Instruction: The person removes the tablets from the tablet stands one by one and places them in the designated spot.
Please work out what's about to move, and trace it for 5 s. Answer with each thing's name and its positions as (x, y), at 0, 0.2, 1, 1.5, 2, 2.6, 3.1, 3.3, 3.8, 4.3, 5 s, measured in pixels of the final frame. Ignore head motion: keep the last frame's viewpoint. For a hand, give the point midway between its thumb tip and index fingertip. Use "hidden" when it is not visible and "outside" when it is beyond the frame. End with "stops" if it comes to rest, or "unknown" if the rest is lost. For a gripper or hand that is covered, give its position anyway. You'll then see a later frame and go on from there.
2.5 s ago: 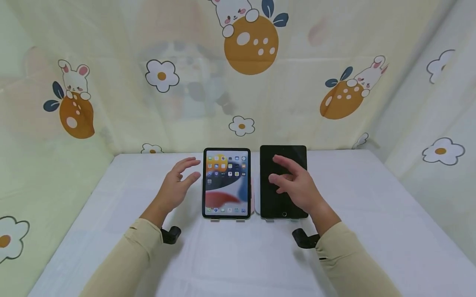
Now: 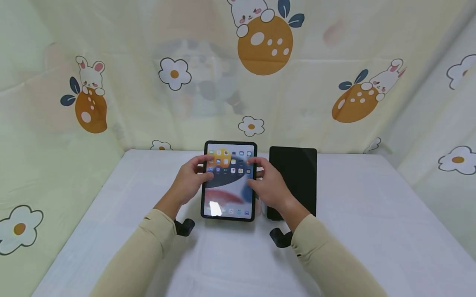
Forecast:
tablet with lit screen: (229, 181) (227, 182) (201, 194) (188, 204) (175, 210) (171, 216) (169, 221) (170, 221) stops
left hand: (222, 165) (219, 166) (195, 176) (184, 185) (173, 190) (171, 196) (171, 201) stops
right hand: (254, 169) (253, 169) (232, 178) (220, 188) (209, 195) (205, 202) (205, 207) stops

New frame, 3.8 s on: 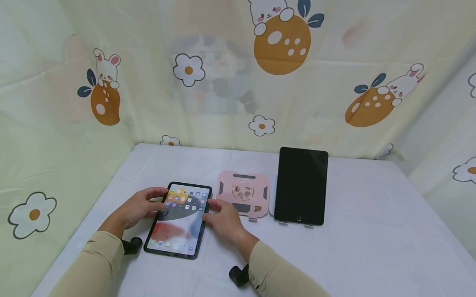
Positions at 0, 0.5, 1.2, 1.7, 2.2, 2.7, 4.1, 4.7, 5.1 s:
left hand: (179, 197) (178, 199) (178, 200) (178, 200) (183, 189) (216, 173) (291, 161) (296, 163) (296, 163)
right hand: (213, 206) (213, 206) (213, 204) (214, 204) (222, 201) (264, 192) (331, 169) (323, 169) (323, 168)

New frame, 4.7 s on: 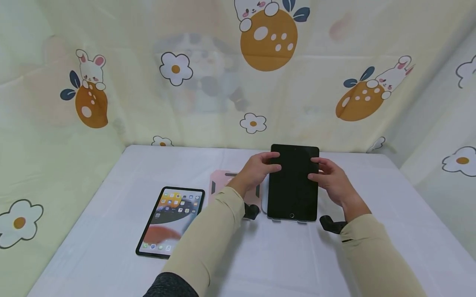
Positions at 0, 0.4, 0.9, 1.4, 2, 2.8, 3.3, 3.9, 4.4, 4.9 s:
black tablet with dark screen: (293, 182) (293, 183) (297, 181) (308, 194) (325, 213) (345, 233) (353, 239) stops
left hand: (287, 160) (287, 160) (288, 159) (296, 171) (311, 188) (328, 206) (334, 212) (337, 218) (332, 220) (332, 220)
right hand: (314, 165) (314, 164) (319, 161) (331, 170) (351, 188) (369, 206) (374, 211) stops

